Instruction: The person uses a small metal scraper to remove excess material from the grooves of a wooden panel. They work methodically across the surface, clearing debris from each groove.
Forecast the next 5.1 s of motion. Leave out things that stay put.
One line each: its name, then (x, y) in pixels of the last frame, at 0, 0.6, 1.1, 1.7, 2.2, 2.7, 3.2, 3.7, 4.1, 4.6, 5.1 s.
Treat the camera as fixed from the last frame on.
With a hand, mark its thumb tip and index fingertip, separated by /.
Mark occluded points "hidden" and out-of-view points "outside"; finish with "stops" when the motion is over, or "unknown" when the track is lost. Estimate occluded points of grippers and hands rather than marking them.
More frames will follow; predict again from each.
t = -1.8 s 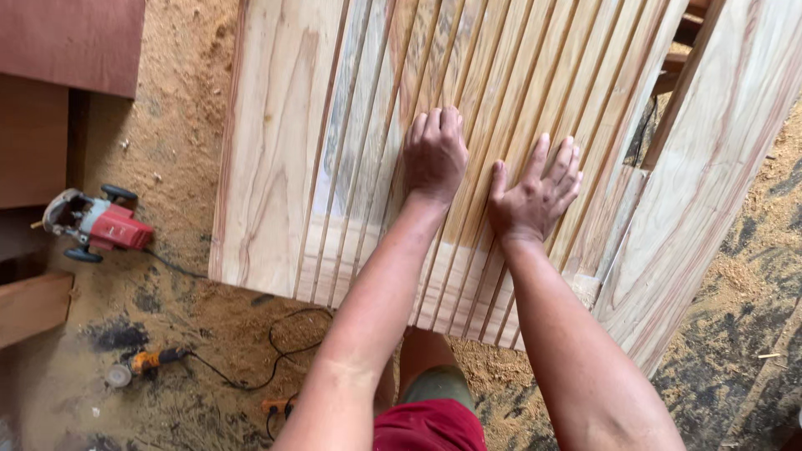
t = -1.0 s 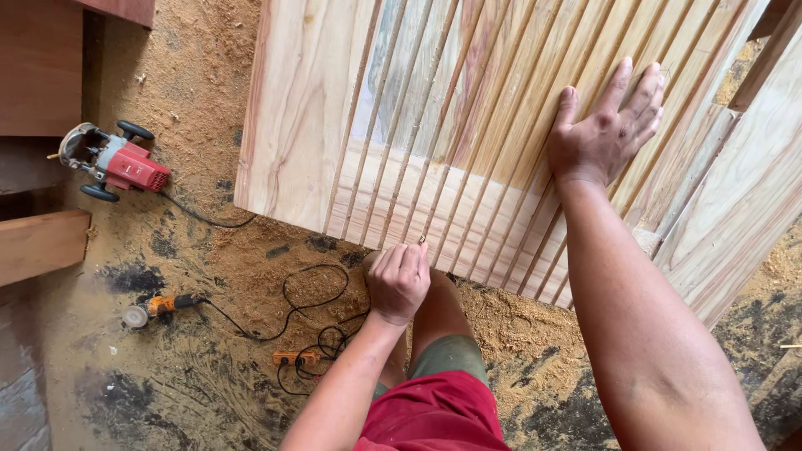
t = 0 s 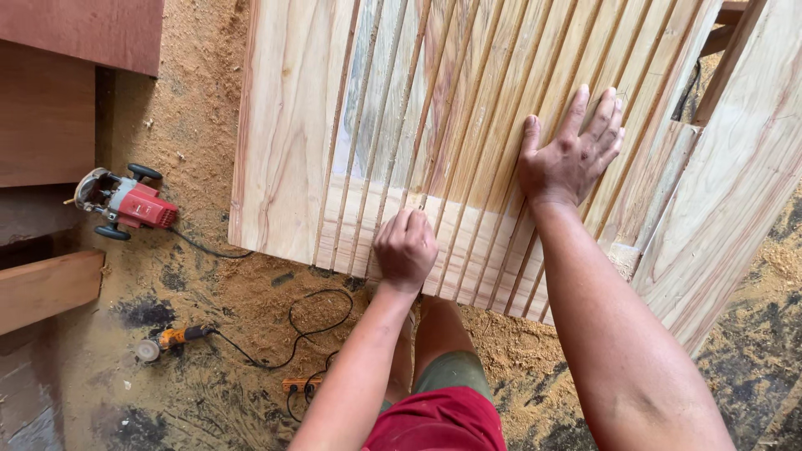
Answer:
small dark metal scraper: (420, 209) hidden hidden hidden hidden hidden hidden hidden hidden hidden (419, 255)
left hand: (418, 209)/(422, 216) (431, 146)/(435, 137) (458, 52)/(464, 32) (425, 197)/(431, 200) (437, 174)/(444, 171) (451, 116)/(455, 100) (450, 114)/(458, 93) (457, 37)/(468, 13) (433, 147)/(437, 133) (428, 172)/(430, 174) (388, 190)/(381, 184)
right hand: (536, 117)/(590, 89) (531, 121)/(587, 90) (528, 121)/(583, 90) (536, 118)/(590, 91) (537, 121)/(592, 91) (538, 121)/(592, 93) (533, 119)/(588, 90) (530, 122)/(583, 91) (526, 122)/(579, 91) (531, 111)/(584, 82) (525, 180)/(529, 183)

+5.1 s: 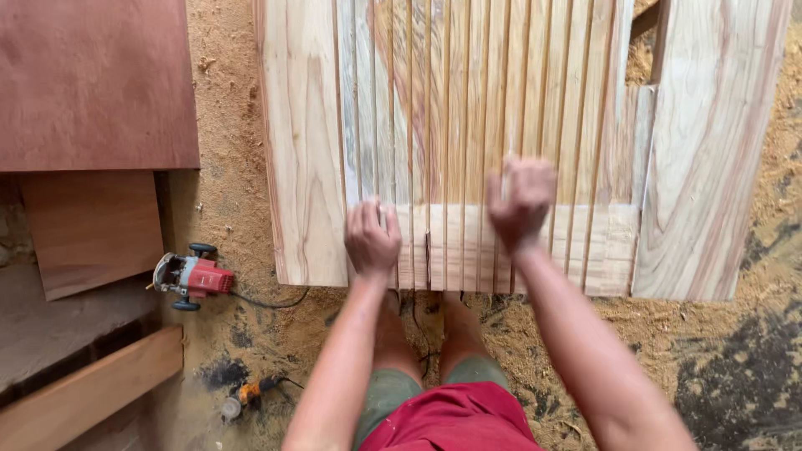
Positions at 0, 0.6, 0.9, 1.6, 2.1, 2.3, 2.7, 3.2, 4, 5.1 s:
small dark metal scraper: (427, 259) (426, 264) (426, 226) (427, 236) (428, 222) (426, 265) (429, 210) (427, 254) (431, 201) (430, 177)
left hand: (387, 209)/(381, 206) (381, 158)/(356, 122) stops
right hand: (496, 171)/(502, 174) (426, 266)/(429, 263) (425, 241)/(426, 242) (424, 248)/(421, 258) (427, 231)/(425, 242) (425, 263)/(424, 269) (426, 225)/(423, 236) (427, 260)/(427, 265) (434, 213)/(427, 220) (431, 199)/(428, 201)

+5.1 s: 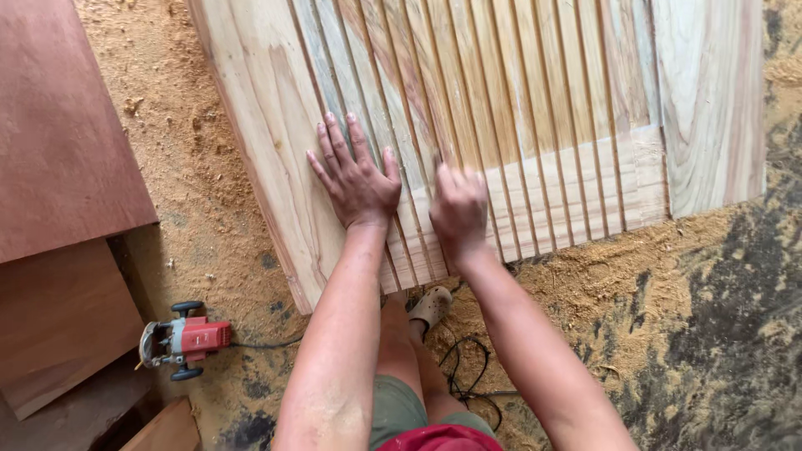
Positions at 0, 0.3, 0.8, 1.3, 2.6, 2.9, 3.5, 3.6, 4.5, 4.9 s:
small dark metal scraper: (439, 162) (461, 250) (444, 182) (437, 158) (416, 69) (421, 100) hidden hidden (446, 191) (441, 171)
right hand: (447, 185)/(442, 188) (460, 253)/(460, 265) (449, 194)/(446, 199) (440, 160)/(439, 157) (423, 75)/(419, 57) (431, 108)/(424, 83) (413, 59)/(422, 62) (413, 60)/(419, 67) (446, 194)/(446, 195) (440, 183)/(450, 161)

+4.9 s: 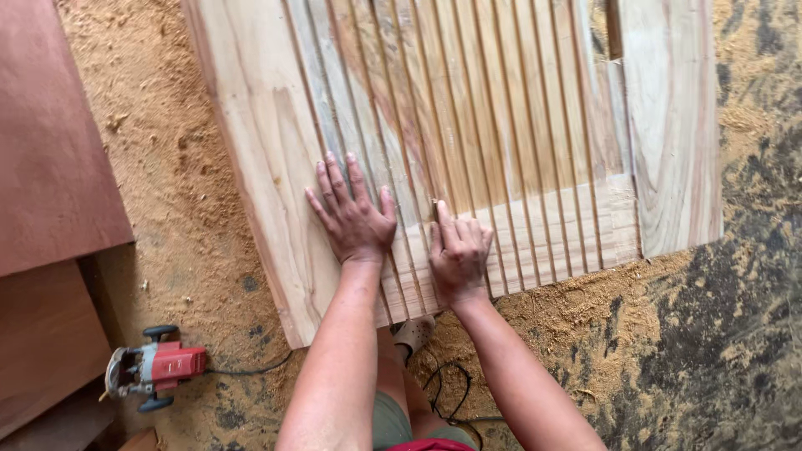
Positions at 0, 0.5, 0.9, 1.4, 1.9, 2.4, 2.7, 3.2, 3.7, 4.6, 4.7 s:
small dark metal scraper: (436, 210) (440, 228) hidden hidden hidden (472, 360) (443, 300) hidden hidden hidden (449, 291)
left hand: (381, 191)/(345, 155) (380, 192)/(346, 157) (385, 196)/(348, 159) (385, 194)/(350, 159) (387, 196)/(351, 160) (383, 190)/(347, 157) (381, 194)/(346, 158) (384, 195)/(349, 159) (387, 196)/(349, 161) (432, 257)/(417, 247) (458, 285)/(441, 274)
right hand: (435, 222)/(444, 202) (439, 238)/(441, 221) (460, 288)/(457, 266) (452, 280)/(455, 266) (451, 279)/(452, 264) (477, 368)/(476, 349) (450, 318)/(449, 302) (440, 304)/(442, 288) (444, 302)/(443, 284) (492, 208)/(525, 171) (490, 196)/(525, 158)

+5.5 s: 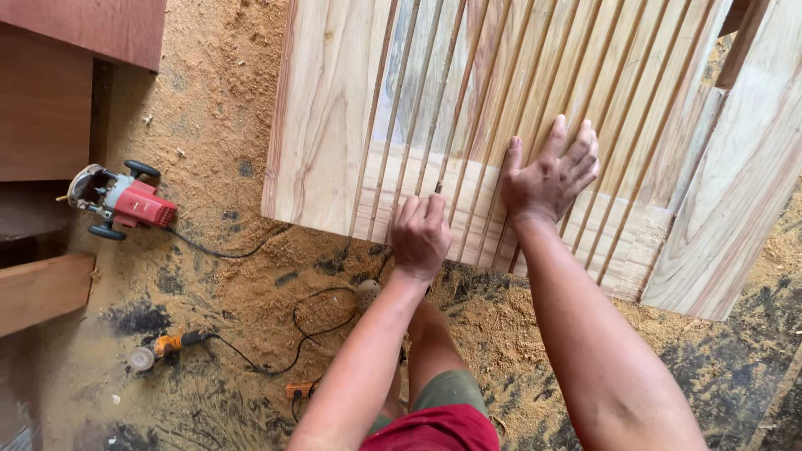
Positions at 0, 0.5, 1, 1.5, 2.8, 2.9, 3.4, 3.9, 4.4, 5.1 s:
small dark metal scraper: (437, 189) (433, 200) (429, 224) (428, 224) (426, 229) (431, 210) (436, 196) (436, 191) (440, 174) (446, 151)
left hand: (421, 208)/(434, 205) (426, 222)/(433, 219) (419, 227)/(428, 222) (420, 224)/(429, 226) (420, 230)/(429, 227) (426, 224)/(434, 223) (431, 211)/(440, 209) (435, 193)/(440, 202) (433, 183)/(442, 178) (433, 166)/(442, 168)

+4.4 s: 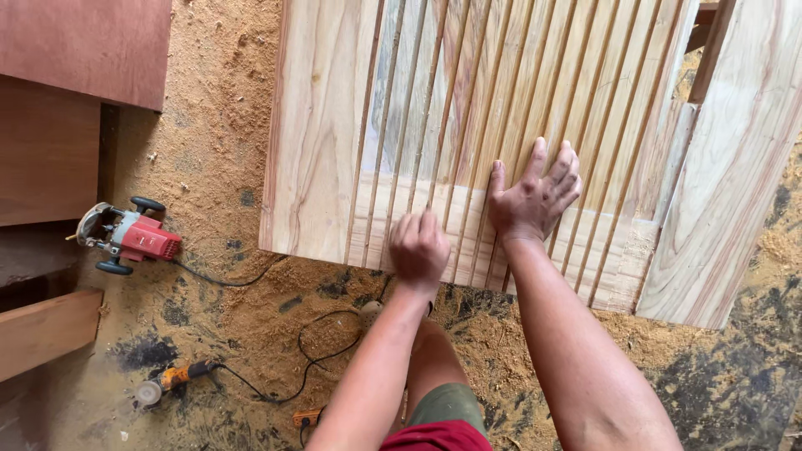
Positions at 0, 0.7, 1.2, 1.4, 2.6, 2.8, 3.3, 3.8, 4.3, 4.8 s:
small dark metal scraper: (429, 208) (433, 186) (419, 246) (425, 218) hidden hidden hidden hidden hidden (428, 184)
left hand: (423, 216)/(430, 211) (421, 201)/(430, 202) (417, 252)/(417, 257) (420, 230)/(425, 232) (429, 179)/(434, 178) (441, 107)/(448, 106) (442, 87)/(451, 87) (429, 144)/(436, 139) (424, 183)/(416, 194) (389, 108)/(366, 62)
right hand: (501, 161)/(544, 140) (503, 167)/(545, 144) (500, 166)/(542, 143) (500, 166)/(542, 144) (499, 164)/(542, 141) (496, 169)/(539, 146) (497, 170)/(541, 147) (496, 173)/(538, 151) (491, 175)/(528, 155) (424, 194)/(432, 186)

